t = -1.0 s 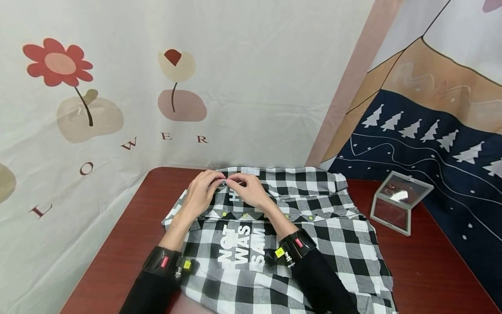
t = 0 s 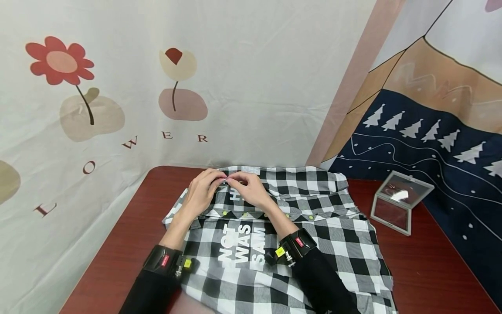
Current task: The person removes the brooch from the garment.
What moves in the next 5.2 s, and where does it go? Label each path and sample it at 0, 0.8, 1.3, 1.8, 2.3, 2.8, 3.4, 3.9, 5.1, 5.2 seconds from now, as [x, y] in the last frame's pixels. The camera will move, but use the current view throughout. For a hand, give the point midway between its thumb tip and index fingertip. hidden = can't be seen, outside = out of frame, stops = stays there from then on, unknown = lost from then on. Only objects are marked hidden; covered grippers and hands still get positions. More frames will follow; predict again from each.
round red and white brooch: [225, 179] [224, 177] [225, 177] [225, 178] [225, 179] [227, 179] [229, 178] [231, 176] [256, 177] [259, 178]
left hand: [225, 179] [220, 176] [221, 183] [223, 186] [223, 187] [222, 187] [220, 187] [216, 189] [222, 186] [224, 187]
right hand: [227, 181] [227, 180] [227, 180] [226, 181] [225, 181] [226, 182] [229, 181] [232, 179] [256, 179] [259, 181]

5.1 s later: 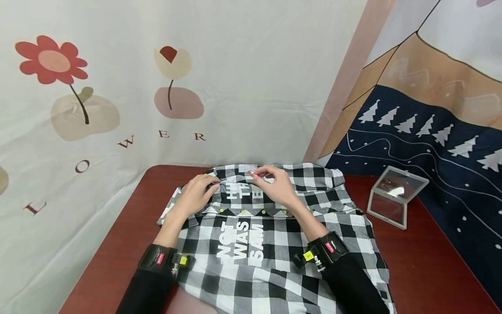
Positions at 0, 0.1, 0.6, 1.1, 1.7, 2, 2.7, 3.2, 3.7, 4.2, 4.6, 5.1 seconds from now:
round red and white brooch: [253, 174] [256, 176] [261, 183] [263, 184] [273, 181] [283, 175] [286, 174] [286, 177] [284, 183] [283, 186] [283, 183] [281, 178]
left hand: [220, 185] [222, 185] [224, 190] [226, 195] [227, 189] [238, 175] [270, 169] [274, 173] [279, 179] [279, 183] [278, 181] [276, 178]
right hand: [254, 177] [257, 178] [263, 185] [265, 186] [275, 184] [286, 177] [291, 176] [290, 177] [287, 182] [286, 184] [287, 181] [287, 178]

